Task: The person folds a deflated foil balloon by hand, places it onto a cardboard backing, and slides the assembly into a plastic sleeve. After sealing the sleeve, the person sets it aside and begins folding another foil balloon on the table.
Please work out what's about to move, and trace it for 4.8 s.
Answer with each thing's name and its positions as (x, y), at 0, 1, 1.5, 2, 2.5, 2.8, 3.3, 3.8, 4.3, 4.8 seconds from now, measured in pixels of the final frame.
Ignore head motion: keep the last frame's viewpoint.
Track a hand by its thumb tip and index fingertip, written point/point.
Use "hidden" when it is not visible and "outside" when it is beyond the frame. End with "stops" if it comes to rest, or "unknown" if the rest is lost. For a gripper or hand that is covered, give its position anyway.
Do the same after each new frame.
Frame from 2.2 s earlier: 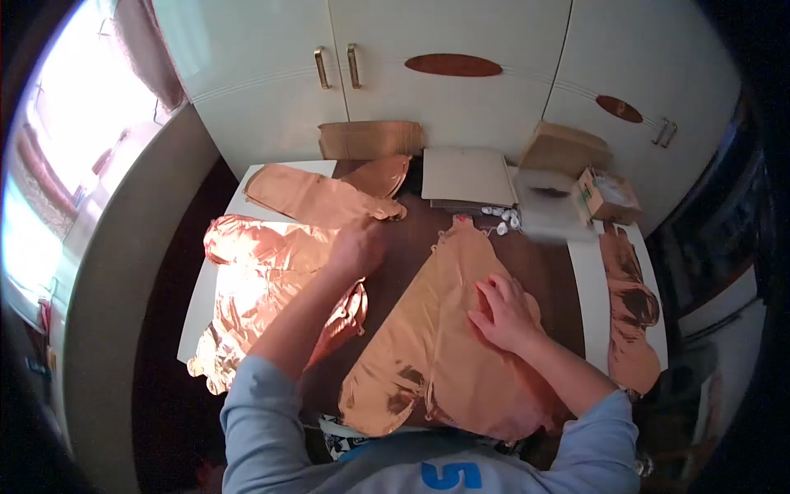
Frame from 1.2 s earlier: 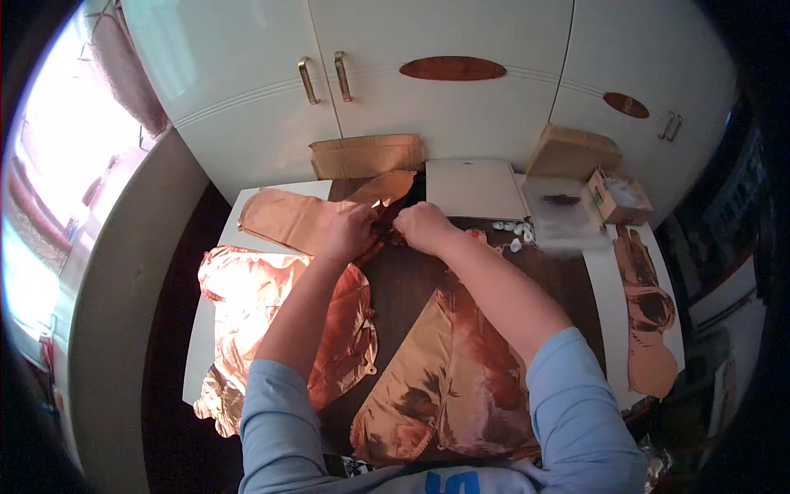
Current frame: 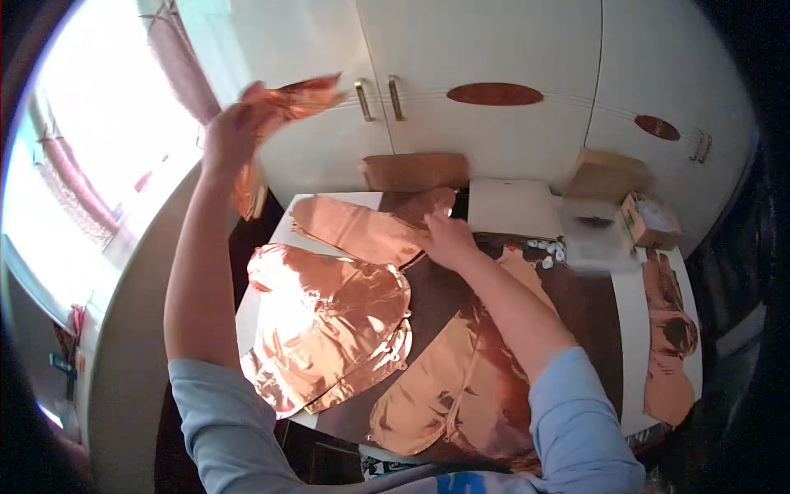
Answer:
L-shaped rose-gold foil balloon: (265, 117) (577, 488) (532, 399) (524, 394) (531, 393) (540, 390) (528, 380) stops
left hand: (256, 111)/(250, 111) (478, 434)/(489, 396) (478, 432)/(484, 395) (464, 408)/(468, 376) (502, 370)/(503, 344) (504, 366)/(507, 338) (505, 365)/(505, 336) (508, 373)/(506, 337) stops
right hand: (420, 239)/(426, 217) (640, 393)/(641, 383) (543, 467)/(544, 456) (538, 462)/(537, 450) (538, 464)/(537, 451) (534, 482)/(537, 466) (566, 349)/(576, 345) (563, 345)/(573, 340) (560, 346)/(559, 331) (540, 363)/(540, 335)

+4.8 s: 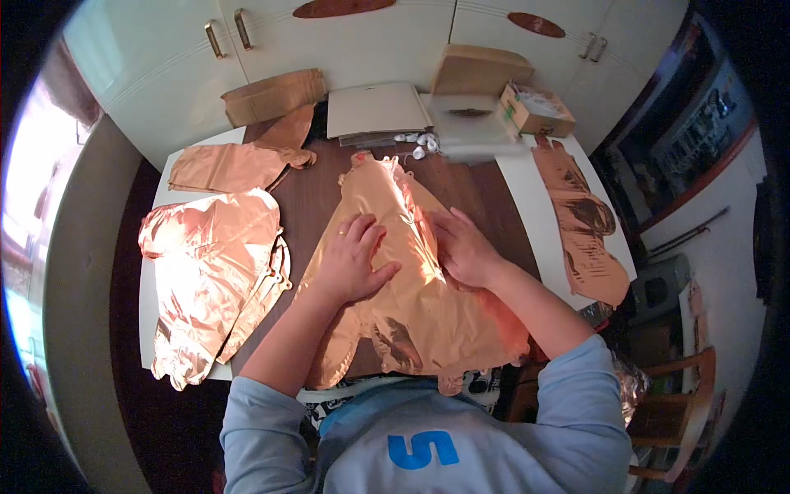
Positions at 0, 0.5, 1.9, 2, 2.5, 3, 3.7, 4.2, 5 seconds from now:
L-shaped rose-gold foil balloon: (407, 266) (407, 263) (411, 265) (410, 268) (398, 271) (411, 278) (416, 295) (403, 288) (404, 288)
left hand: (396, 265)/(382, 228) (395, 266)/(382, 229) (407, 254)/(413, 231) (404, 256)/(409, 232) (354, 275)/(346, 245) (409, 306)/(408, 261) stops
right hand: (430, 252)/(422, 222) (438, 242)/(427, 216) (425, 256)/(423, 213) (424, 256)/(422, 212) (418, 259)/(417, 214) (430, 257)/(435, 215) (472, 368)/(482, 356) (429, 388)/(426, 375) (442, 347)/(434, 320)

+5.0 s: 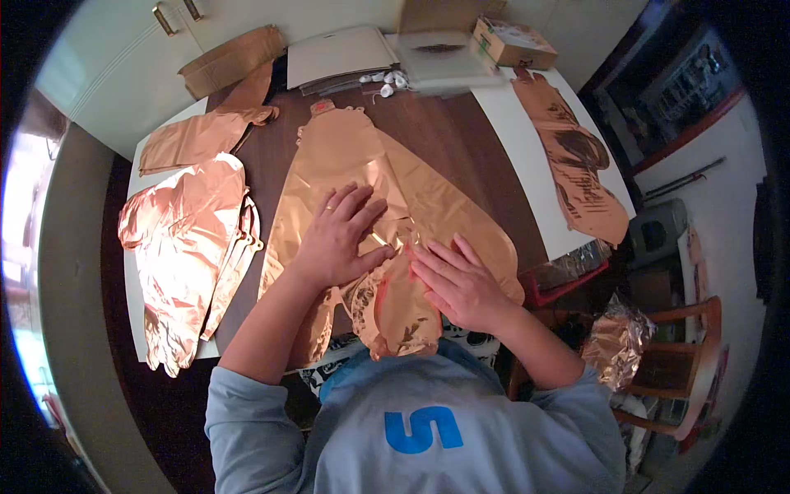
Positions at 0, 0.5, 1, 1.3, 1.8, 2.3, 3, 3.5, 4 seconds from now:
large A-shaped rose-gold foil balloon: (438, 216) (438, 216) (438, 216) (438, 216) (438, 216) (438, 216) (396, 225) (369, 240) (357, 239)
L-shaped rose-gold foil balloon: (380, 232) (379, 231) (379, 234) (374, 232) (377, 235) (374, 231) (365, 225) (341, 185) (337, 169)
left hand: (388, 251)/(381, 201) (387, 250)/(378, 203) (386, 250)/(378, 204) (424, 248)/(410, 198) (425, 247)/(395, 196) (425, 247)/(396, 196) (377, 255)/(363, 210) (357, 233)/(359, 206) (346, 221)/(345, 186)
right hand: (429, 295)/(417, 265) (452, 299)/(437, 267) (438, 300)/(425, 275) (437, 302)/(425, 275) (443, 321)/(431, 297) (471, 328)/(478, 295) (456, 286)/(465, 272) (399, 235)/(401, 193) (386, 255)/(381, 199)

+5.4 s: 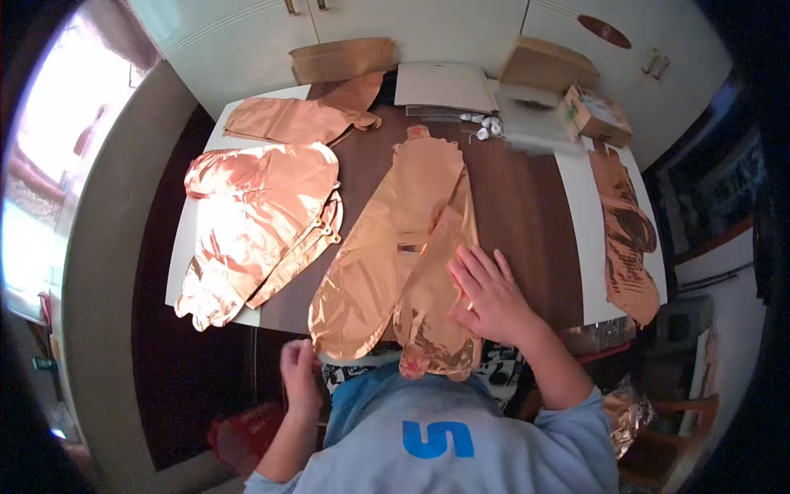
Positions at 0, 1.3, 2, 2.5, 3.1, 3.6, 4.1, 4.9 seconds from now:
large A-shaped rose-gold foil balloon: (407, 259) (435, 250) (436, 244) (438, 247) (438, 253) (441, 232) stops
cardboard backing card printed FALL: (443, 86) (443, 86) (443, 86) (443, 86) (443, 86) (443, 86) (438, 84) (450, 234)
left hand: (309, 341)/(310, 345) (422, 289)/(419, 233) (398, 221)/(395, 182) (408, 225)/(394, 178) (426, 301)/(414, 249) (437, 284)/(427, 229) (414, 218)/(404, 181) (413, 326)/(414, 293)
right hand: (453, 315)/(456, 263) (450, 255)/(443, 236) (408, 317)/(404, 283) (414, 315)/(411, 288) (410, 236)/(401, 210) (461, 107)/(468, 86) (446, 107)/(446, 94) (470, 265)/(460, 263)

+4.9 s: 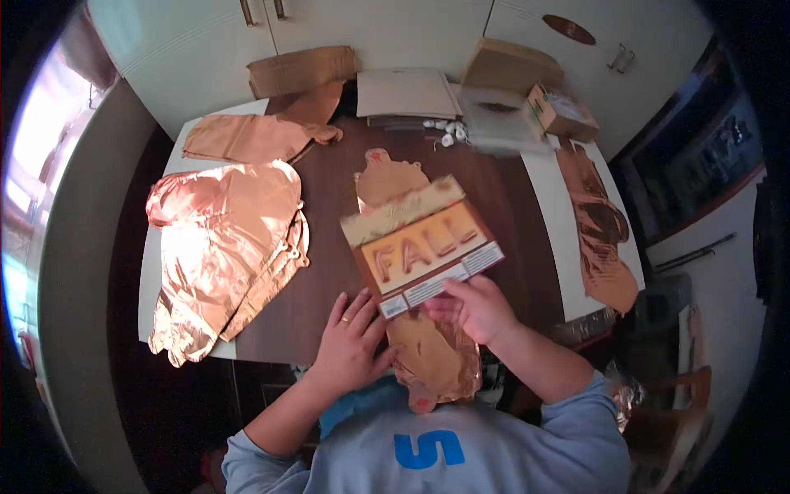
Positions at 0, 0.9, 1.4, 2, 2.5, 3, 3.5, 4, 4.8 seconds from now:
large A-shaped rose-gold foil balloon: (420, 327) (430, 350) (429, 356) (414, 284) (413, 283) (441, 242) (438, 288) (434, 287) (438, 280)
cardboard backing card printed FALL: (422, 246) (421, 278) (418, 290) (414, 294) (419, 294) (477, 235) (443, 296) (441, 300) (436, 291)
left hand: (395, 344)/(391, 311) (374, 368)/(392, 329) (383, 360)/(387, 343) (384, 342)/(371, 344) (388, 364)/(407, 341) (413, 373)/(414, 359) (427, 364)/(440, 344) (411, 365)/(429, 343) (411, 350)/(427, 334)
right hand: (446, 277)/(435, 275) (470, 352)/(458, 334) (470, 349)/(460, 332) (466, 320)/(474, 280) (436, 365)/(428, 341) (494, 318)/(490, 318) (473, 328)/(452, 324) (465, 354)/(455, 334) (474, 330)/(473, 307)

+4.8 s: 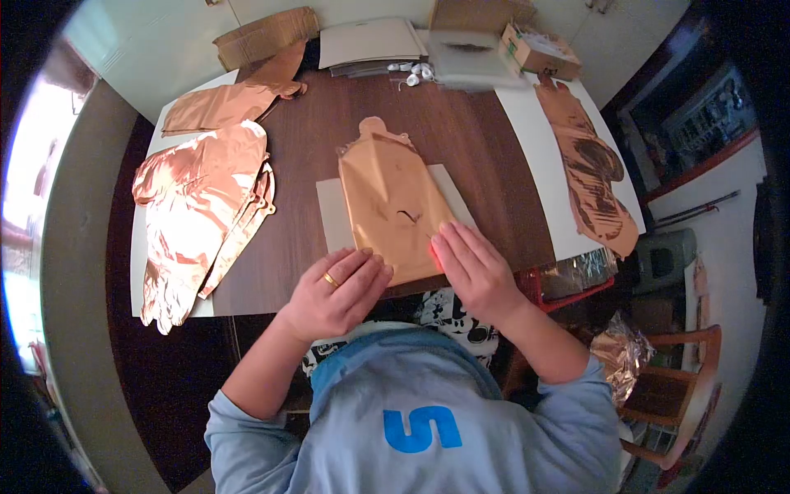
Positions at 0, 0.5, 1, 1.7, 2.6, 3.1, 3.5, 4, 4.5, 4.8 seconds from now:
cardboard backing card printed FALL: (397, 225) (401, 228) (402, 229) (402, 229) (402, 244) (448, 138) (461, 227) (421, 240) stops
left hand: (371, 288)/(385, 269) (369, 304)/(388, 277) (396, 291)/(410, 258) (422, 224)/(438, 180) (399, 305)/(411, 268) (398, 302)/(407, 275) (379, 267)/(373, 240) (404, 287)/(414, 255) (409, 283)/(419, 253) (403, 291)/(424, 259)
right hand: (444, 267)/(440, 240) (442, 295)/(429, 257) (410, 319)/(384, 288) (407, 318)/(378, 285) (450, 203)/(456, 183) (496, 116)/(496, 116) (497, 187)/(495, 186) (475, 241)/(489, 243) (460, 249)/(454, 265) (457, 257)/(451, 269)

